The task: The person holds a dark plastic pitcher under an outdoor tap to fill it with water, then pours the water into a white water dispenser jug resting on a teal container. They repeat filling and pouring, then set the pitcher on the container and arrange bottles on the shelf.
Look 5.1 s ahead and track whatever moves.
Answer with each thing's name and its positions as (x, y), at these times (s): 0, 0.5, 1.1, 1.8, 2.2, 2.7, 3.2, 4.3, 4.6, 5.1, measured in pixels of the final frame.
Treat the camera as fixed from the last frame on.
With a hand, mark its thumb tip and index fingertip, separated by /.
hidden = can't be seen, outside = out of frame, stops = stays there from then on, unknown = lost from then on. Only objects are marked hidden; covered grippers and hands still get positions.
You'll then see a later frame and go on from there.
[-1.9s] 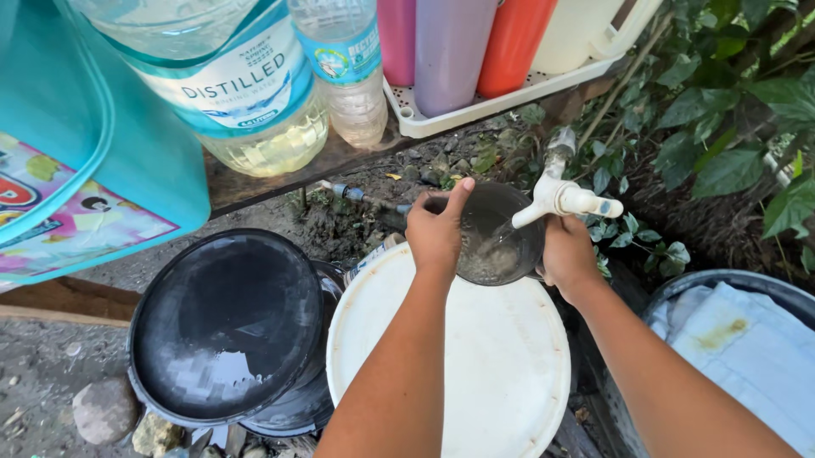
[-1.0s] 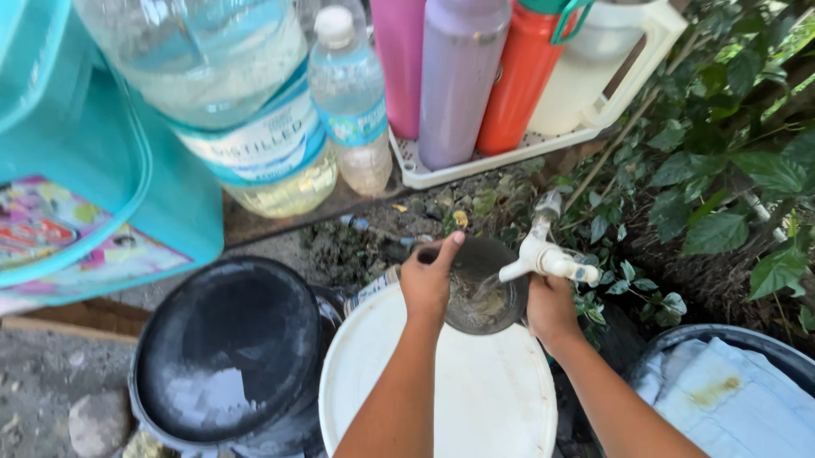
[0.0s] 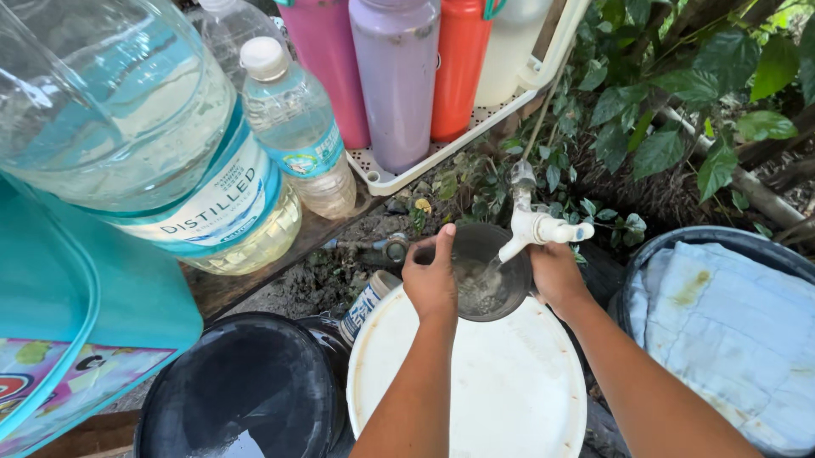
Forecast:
left hand: (448, 229)/(443, 242) (452, 225)/(446, 238) (452, 224)/(447, 238) (455, 224)/(449, 239) (457, 219)/(450, 236) (460, 218)/(453, 233) (463, 213)/(456, 229) stops
right hand: (529, 241)/(516, 252) (530, 239)/(518, 256) (529, 241)/(518, 258) (536, 232)/(521, 250) (549, 233)/(542, 238) (563, 234)/(563, 209) (565, 229)/(566, 206) (558, 233)/(561, 204) stops

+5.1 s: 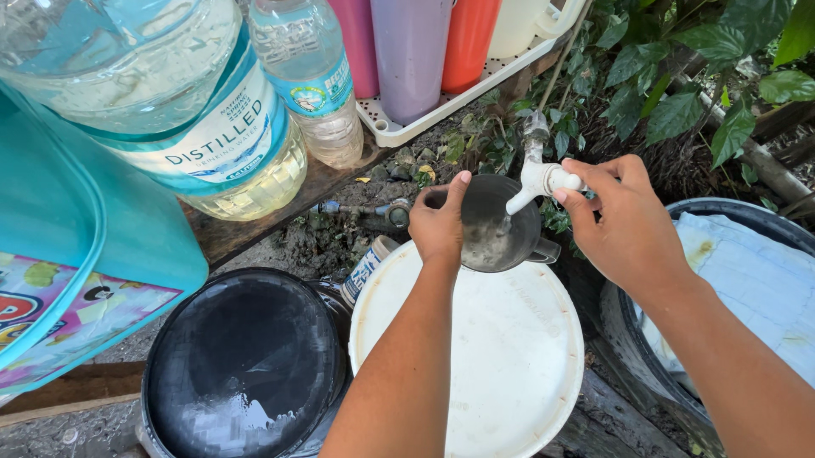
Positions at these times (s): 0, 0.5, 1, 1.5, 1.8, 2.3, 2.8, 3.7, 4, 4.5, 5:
dark plastic pitcher: (493, 226) (494, 228) (495, 228) (495, 228) (495, 228) (495, 228) (498, 230) (484, 236) (480, 276) (468, 277) (356, 219)
left hand: (467, 174)/(456, 193) (468, 176)/(458, 195) (468, 176)/(458, 195) (469, 176)/(458, 194) (468, 175)/(457, 194) (469, 175)/(459, 193) (470, 176)/(459, 195) (459, 186)/(454, 195) (452, 217)/(440, 236) (398, 200)/(401, 218) outside/(212, 56)
right hand: (561, 197)/(567, 165) (571, 173)/(569, 183) (561, 179)/(561, 165) (559, 179)/(578, 140) (562, 190)/(587, 142) (570, 191)/(592, 182) (576, 144)/(572, 216) (544, 229)/(525, 242) (535, 257)/(524, 268) (554, 230)/(550, 264) (530, 14)/(511, 90)

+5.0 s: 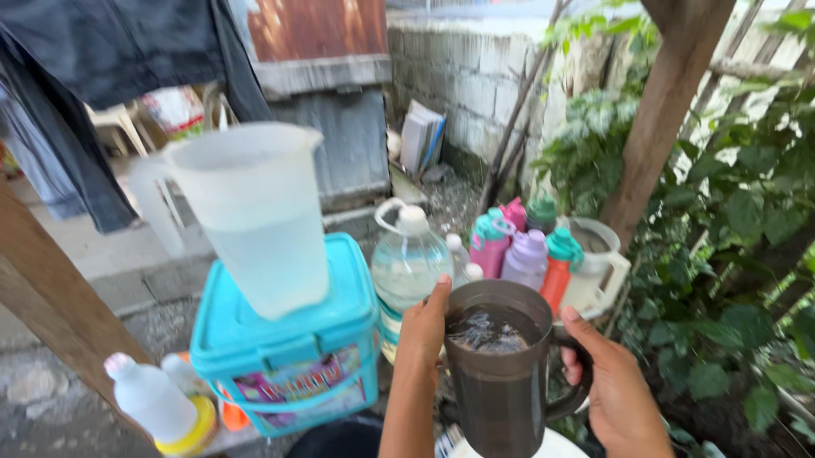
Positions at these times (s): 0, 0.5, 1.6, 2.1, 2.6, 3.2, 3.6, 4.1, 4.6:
dark plastic pitcher: (499, 375) (426, 256) (389, 167) (387, 163) (391, 162) stops
translucent white jug: (259, 219) (259, 219) (259, 219) (259, 219) (259, 219) (288, 228) stops
left hand: (442, 279)/(452, 303) (345, 164)/(400, 185) (353, 131)/(353, 144) (350, 129)/(355, 137) (366, 145)/(369, 175) (233, 104)/(208, 110) (234, 107)/(225, 145) (239, 131)/(227, 144) (240, 132)/(223, 136)
right hand: (570, 320)/(564, 341) (514, 176)/(520, 207) (392, 64)/(405, 98) (384, 63)/(415, 98) (377, 54)/(408, 89) (369, 52)/(403, 89) (368, 49)/(409, 83) (357, 42)/(409, 72) (356, 41)/(406, 72)

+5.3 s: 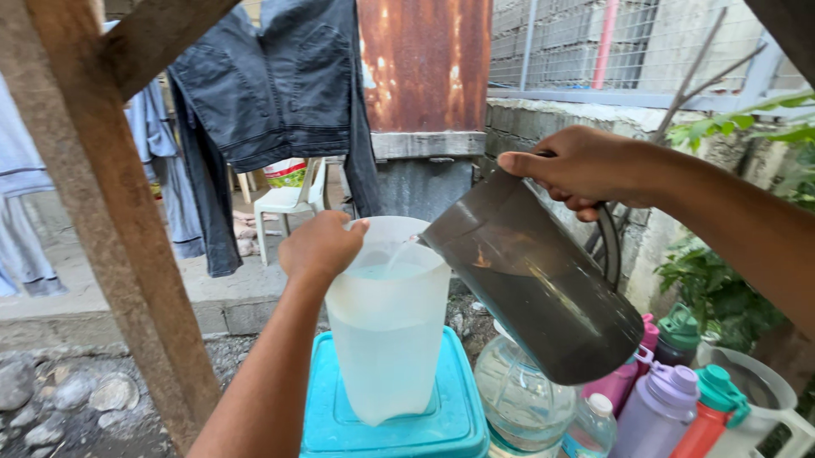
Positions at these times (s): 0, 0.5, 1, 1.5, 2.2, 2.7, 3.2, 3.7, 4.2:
left hand: (364, 225)/(344, 221) (361, 226)/(341, 221) (363, 225)/(344, 222) (365, 225)/(345, 222) (368, 224)/(349, 221) (365, 226)/(346, 223) (365, 227)/(348, 224) (407, 165)/(396, 158) (469, 176)/(473, 161)
right hand: (500, 157)/(561, 188) (498, 156)/(554, 193) (493, 154)/(546, 187) (495, 152)/(548, 188) (494, 152)/(544, 188) (487, 155)/(541, 188) (484, 155)/(540, 187) (480, 155)/(541, 186) (469, 151)/(536, 176)

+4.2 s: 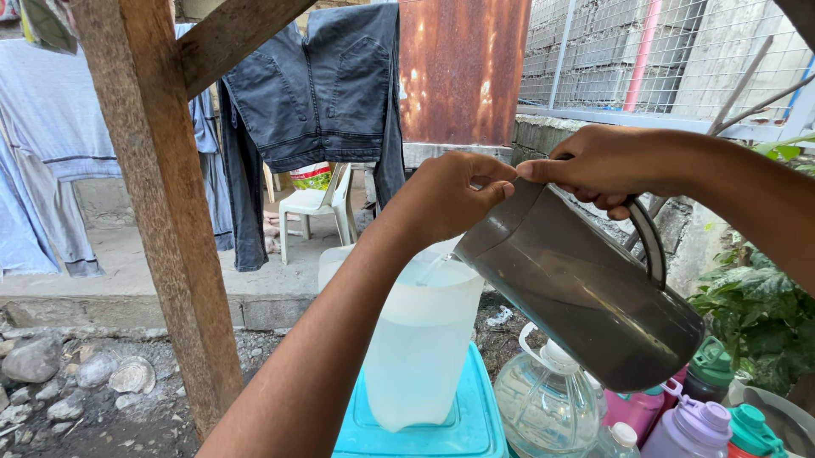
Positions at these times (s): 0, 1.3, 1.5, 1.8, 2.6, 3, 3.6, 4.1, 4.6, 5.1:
dark plastic pitcher: (581, 285) (580, 281) (579, 279) (582, 279) (581, 278) (583, 278) (584, 278) (587, 277) (587, 275) (589, 271)
left hand: (512, 190)/(516, 176) (329, 237)/(341, 271) (328, 237)/(340, 268) (328, 243)/(337, 273) (325, 238)/(339, 273) (325, 238)/(342, 273) (326, 239)/(343, 271) stops
right hand: (514, 166)/(580, 194) (512, 164)/(577, 187) (511, 165)/(579, 185) (508, 164)/(571, 187) (505, 166)/(562, 192) (504, 166)/(562, 189) (502, 167)/(569, 181) (500, 169)/(568, 185) (499, 169)/(567, 184) (498, 170)/(565, 178)

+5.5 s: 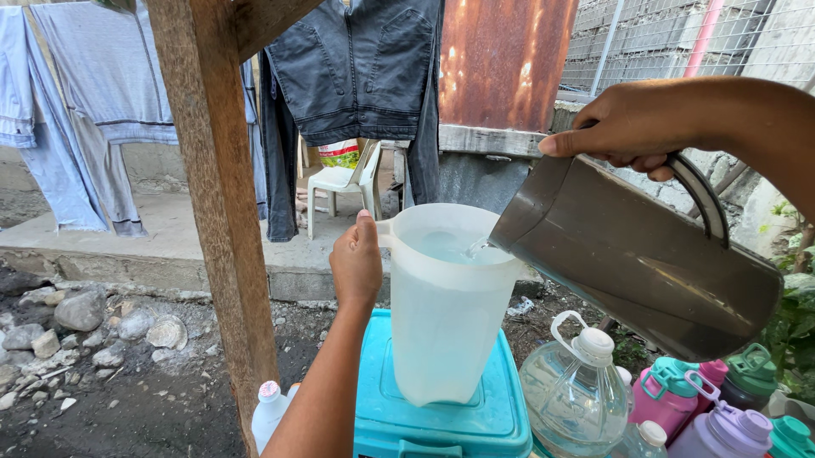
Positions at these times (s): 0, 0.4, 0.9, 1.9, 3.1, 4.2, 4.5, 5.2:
dark plastic pitcher: (634, 256) (636, 255) (639, 254) (643, 254) (637, 260) outside outside outside
left hand: (364, 212)/(378, 248) (363, 210)/(379, 246) (365, 210)/(379, 247) (366, 212)/(381, 247) (365, 215)/(381, 244) outside outside outside
right hand: (542, 149)/(608, 164) (542, 148)/(598, 166) (539, 149)/(610, 162) (537, 149)/(602, 166) (537, 156)/(609, 169) (703, 411)/(730, 427) outside outside

